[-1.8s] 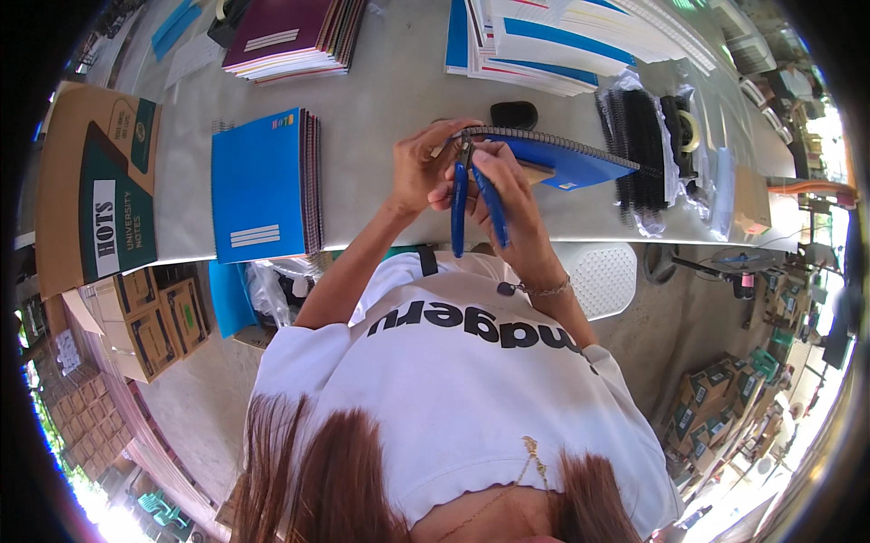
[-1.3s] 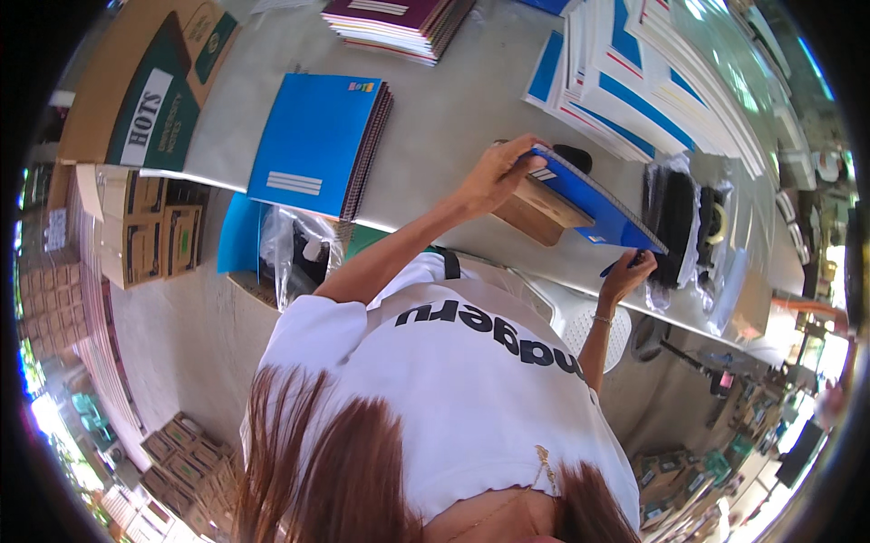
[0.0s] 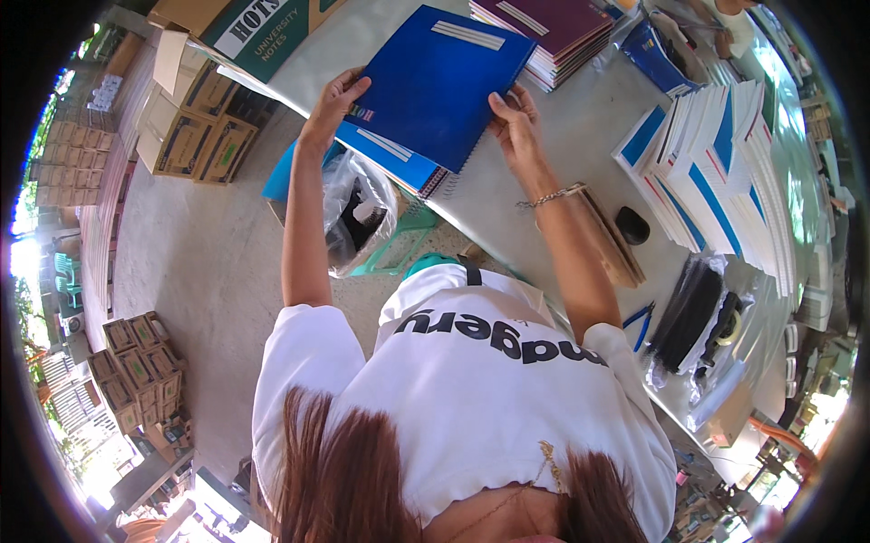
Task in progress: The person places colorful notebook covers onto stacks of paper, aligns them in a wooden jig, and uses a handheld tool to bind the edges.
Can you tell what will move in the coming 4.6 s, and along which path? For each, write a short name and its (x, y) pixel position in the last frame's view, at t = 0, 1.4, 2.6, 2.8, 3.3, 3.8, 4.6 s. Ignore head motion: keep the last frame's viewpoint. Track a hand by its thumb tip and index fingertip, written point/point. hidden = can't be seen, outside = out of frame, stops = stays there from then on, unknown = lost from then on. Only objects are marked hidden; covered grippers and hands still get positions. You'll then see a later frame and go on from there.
dark blue spiral notebook: (438, 86) (422, 113) (476, 134) stops
clear plastic cover sheets: hidden hidden (774, 160) (775, 155) (798, 198) (805, 199) (808, 195)
left hand: (369, 75)/(376, 72) (362, 98)/(363, 88) (768, 93)/(747, 71) (751, 81)/(726, 69) (756, 83)/(736, 61) (814, 239)/(830, 215) (810, 246)/(822, 246)
right hand: (490, 92)/(496, 82) (427, 149)/(465, 147) (799, 298)/(791, 276) (799, 278)/(806, 271) (821, 290)/(825, 272) (819, 228)/(815, 202) (804, 222)/(810, 210)

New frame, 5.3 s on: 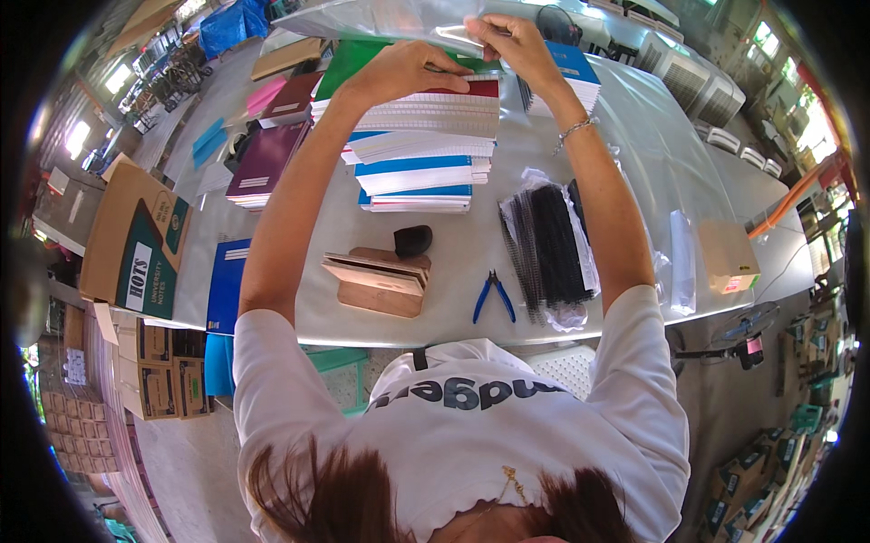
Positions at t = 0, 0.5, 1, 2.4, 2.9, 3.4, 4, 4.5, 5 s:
clear plastic cover sheets: (394, 20) (417, 13) (387, 88) (392, 140) stops
green notebook: (374, 65) (400, 32) (179, 168) (468, 256) (404, 269) (371, 273) (356, 275) (355, 275) (341, 269)
left hand: (462, 89)/(459, 75) (398, 50)/(403, 29) (84, 207)/(84, 190) (389, 260)/(386, 241) (357, 272)/(339, 235) (335, 284)/(333, 268) (275, 251)/(291, 249) (273, 249)/(286, 248) (379, 292)/(358, 268)
right hand: (468, 27)/(471, 39) (495, 3)/(487, 8) (471, 104)/(455, 88) (495, 291)/(511, 272) (454, 299)/(463, 283) (540, 279)/(553, 262) (526, 305)/(532, 297) (550, 287)/(564, 276) (559, 282)/(566, 277)

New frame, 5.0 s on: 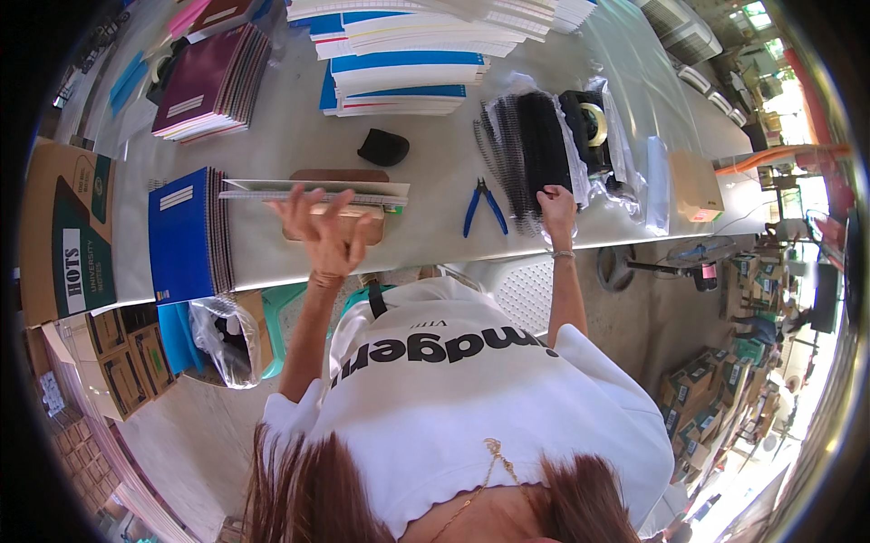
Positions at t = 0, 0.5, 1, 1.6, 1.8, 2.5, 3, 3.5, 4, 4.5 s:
green notebook: (315, 194) (316, 193) (308, 192) (304, 188) (304, 194) (307, 211) (307, 205) (303, 188) stops
black spiral binding coil: hidden (579, 164) (516, 214) (436, 184) (437, 194) (445, 202) (436, 206) (439, 185) (446, 176) (438, 170)
left hand: (366, 216)/(339, 190) (414, 206)/(380, 170) (410, 189)/(388, 177) (405, 188)/(390, 175) (402, 202)/(389, 193) (401, 235)/(390, 217) (404, 229)/(392, 206) (406, 190)/(396, 164) (409, 183)/(397, 160) (411, 180)/(399, 151)
right hand: (540, 192)/(546, 187) (586, 173)/(583, 168) (517, 167)/(515, 155) (435, 191)/(424, 174) (425, 206)/(417, 190) (420, 232)/(404, 227) (425, 223)/(407, 218) (427, 190)/(419, 178) (427, 183)/(422, 171) (430, 176)/(421, 158)

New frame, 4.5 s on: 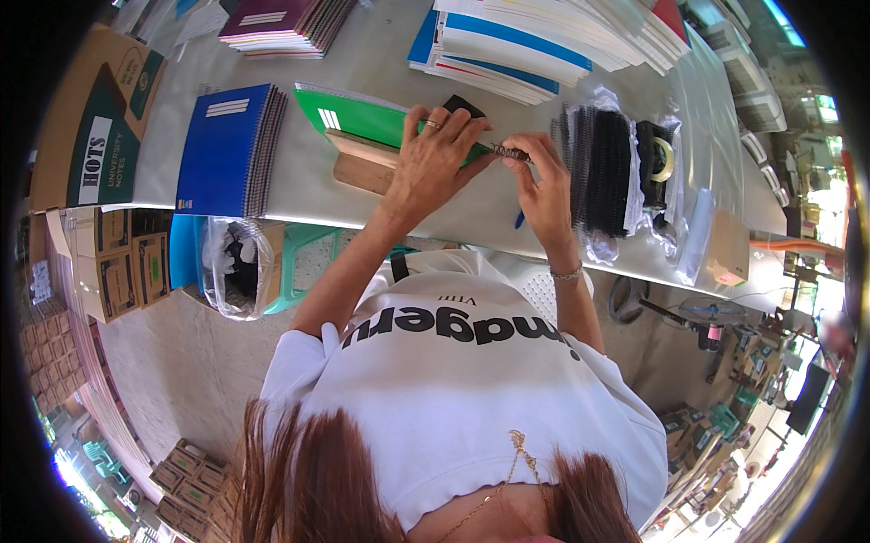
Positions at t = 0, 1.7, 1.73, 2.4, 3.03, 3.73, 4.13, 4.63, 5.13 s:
green notebook: (381, 126) (381, 123) (381, 123) (378, 123) (374, 134) (370, 132) (374, 131) (375, 137) (394, 142)
black spiral binding coil: (522, 156) (515, 147) (515, 147) (511, 148) (514, 191) (518, 196) (519, 177) (533, 174) (526, 178)
black rubber pad tool: (464, 107) (464, 107) (464, 107) (464, 107) (464, 107) (458, 116) (488, 122) (501, 136) (506, 146)
left hand: (491, 156)/(489, 124) (483, 151)/(488, 126) (484, 151)/(488, 126) (478, 152)/(491, 121) (466, 186)/(483, 160) (467, 182)/(480, 161) (469, 169)/(477, 150) (462, 163)/(452, 133) (452, 162)/(426, 131)
right hand: (511, 159)/(509, 139) (508, 152)/(502, 132) (509, 152)/(503, 133) (499, 155)/(502, 139) (495, 165)/(485, 165) (444, 135)/(446, 108) (473, 127)/(480, 111) (519, 126)/(481, 112) (487, 146)/(473, 131)

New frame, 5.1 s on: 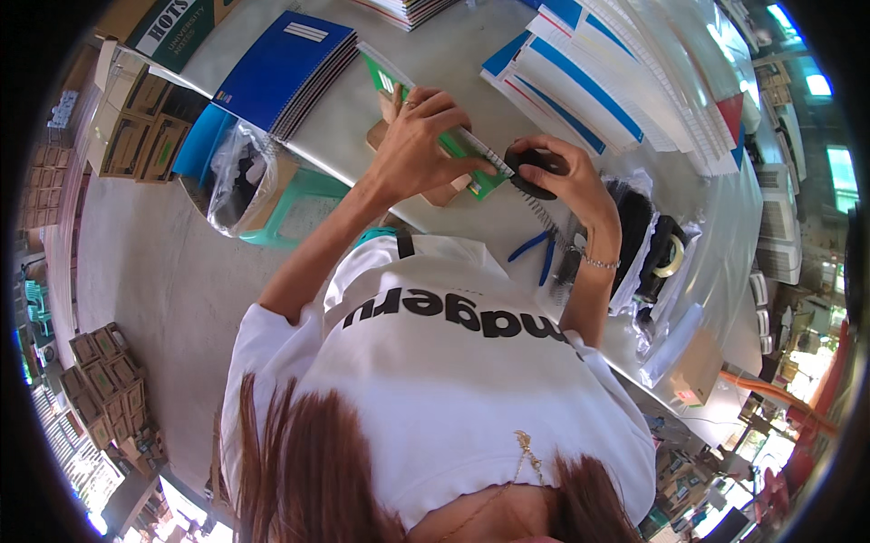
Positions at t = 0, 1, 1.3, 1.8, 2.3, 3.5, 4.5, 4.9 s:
green notebook: (435, 126) (437, 124) (438, 124) (439, 125) (443, 127) (447, 124) stops
black spiral binding coil: (540, 212) (534, 214) (532, 192) (527, 186) (528, 174) (520, 160) (528, 169) (521, 165)
black rubber pad tool: (534, 171) (509, 176) (518, 157) (541, 129) (511, 138) (511, 115) (494, 116) (492, 116)
left hand: (478, 168)/(467, 130) (478, 167)/(462, 124) (479, 164)/(463, 123) (484, 161)/(466, 120) (466, 143)/(445, 101) (467, 135)/(445, 93) (460, 130)/(437, 87) (460, 126)/(441, 75)
right hand: (517, 167)/(509, 149) (525, 147)/(490, 154) (503, 152)/(496, 140) (539, 126)/(504, 121) (500, 136)/(499, 132) (524, 94)/(499, 107) (471, 112)/(474, 109) (470, 120)/(488, 112)

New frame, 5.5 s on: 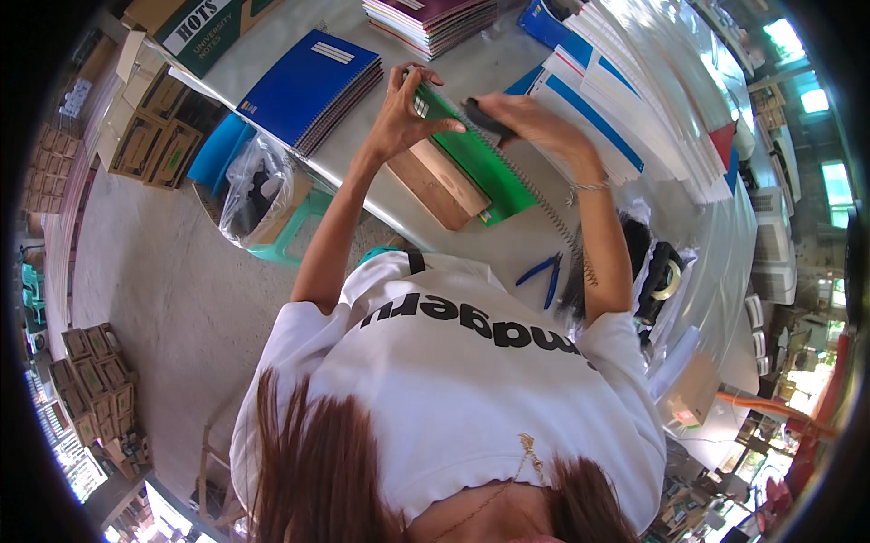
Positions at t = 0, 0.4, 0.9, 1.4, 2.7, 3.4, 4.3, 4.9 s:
black spiral binding coil: (525, 183) (514, 183) (511, 168) (496, 163) (495, 146) (487, 153) (493, 144) (483, 156)
black rubber pad tool: (488, 119) (478, 125) (492, 128) (477, 92) (475, 105) (442, 85) (507, 143) (515, 154)
left hand: (458, 132)/(437, 82) (453, 127)/(438, 83) (437, 105)/(433, 73) (421, 100)/(422, 83) (431, 95)/(439, 69) (429, 92)/(439, 57) (427, 113)/(435, 103) (419, 137)/(424, 127)
right hand: (475, 105)/(477, 127) (468, 118)/(486, 131) (463, 113)/(480, 114) (466, 75)/(457, 115) (457, 117)/(485, 111) (449, 92)/(459, 100) (517, 175)/(530, 153) (544, 279)/(566, 280)

